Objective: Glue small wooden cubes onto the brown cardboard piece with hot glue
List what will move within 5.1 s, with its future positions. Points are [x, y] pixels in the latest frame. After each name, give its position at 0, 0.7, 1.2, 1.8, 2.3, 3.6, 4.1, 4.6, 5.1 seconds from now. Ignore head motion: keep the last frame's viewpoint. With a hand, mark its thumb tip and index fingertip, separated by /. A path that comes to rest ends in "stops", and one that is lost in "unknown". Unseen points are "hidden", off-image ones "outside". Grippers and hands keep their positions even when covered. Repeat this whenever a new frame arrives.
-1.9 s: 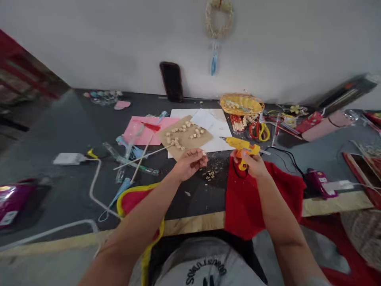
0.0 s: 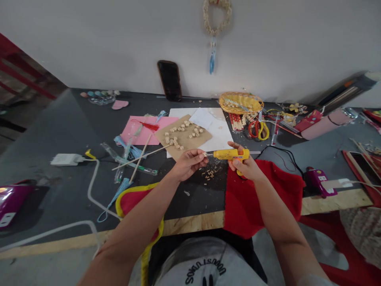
yellow hot glue gun: [233, 155] [239, 145] [232, 142] stops
left hand: [204, 156]/[205, 157] [202, 152]/[203, 155] [200, 151]/[200, 154] [199, 151]/[198, 153] [201, 153]/[202, 154] [209, 160]/[209, 161] [208, 159]/[208, 160] [208, 160]/[207, 161] [210, 161]/[210, 163]
right hand: [234, 160]/[226, 145] [234, 153]/[232, 149] [239, 144]/[239, 140] [208, 170]/[207, 170] [207, 171]/[207, 170] [212, 159]/[210, 159] [214, 160]/[212, 162] [216, 160]/[213, 158] [210, 163]/[208, 159]

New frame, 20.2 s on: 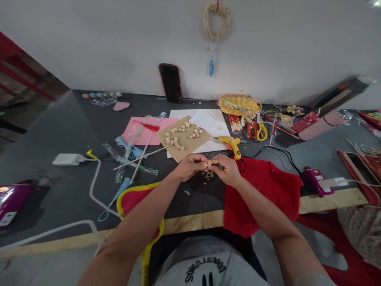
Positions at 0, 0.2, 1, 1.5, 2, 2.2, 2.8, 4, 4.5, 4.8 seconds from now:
small wooden cube: [210, 163] [209, 163] [209, 164] [209, 162] [214, 159] [214, 152] [185, 148] hidden hidden hidden
left hand: [209, 165]/[208, 165] [209, 163]/[207, 165] [209, 165]/[209, 166] [209, 164]/[207, 164] [209, 163]/[209, 163] [209, 163]/[210, 164] [203, 175]/[214, 177] [192, 147]/[196, 147] [193, 145]/[196, 142] [181, 143]/[183, 139]
right hand: [209, 167]/[208, 165] [209, 166]/[207, 163] [210, 166]/[207, 164] [211, 165]/[206, 162] [215, 162]/[214, 157] [214, 155]/[214, 150] [188, 149]/[187, 150] [224, 150]/[220, 149] [246, 147]/[242, 142] [244, 148]/[242, 143]

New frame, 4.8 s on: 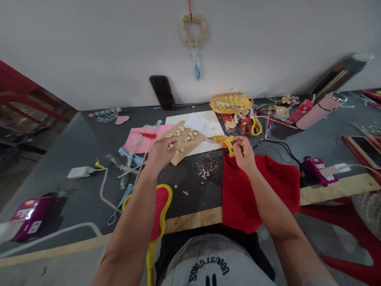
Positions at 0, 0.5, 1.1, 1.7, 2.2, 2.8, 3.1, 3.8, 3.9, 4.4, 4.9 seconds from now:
yellow hot glue gun: [225, 142] [225, 142] [229, 131] [237, 136] [237, 137] [230, 141] [227, 146] [219, 152] stops
tiny wooden piece: hidden hidden hidden hidden [206, 163] [193, 148] [193, 147] [194, 150] stops
left hand: [176, 146]/[178, 142] [181, 149]/[183, 144] [208, 175]/[209, 173] [210, 173]/[209, 175] [205, 163]/[205, 164] [192, 150]/[191, 149] [193, 150]/[193, 148] stops
right hand: [236, 144]/[234, 139] [232, 146]/[232, 144] [233, 142]/[237, 136] [232, 144]/[234, 143] [232, 146]/[233, 141] [230, 146]/[225, 145] [227, 150]/[219, 155] [220, 156]/[216, 164] stops

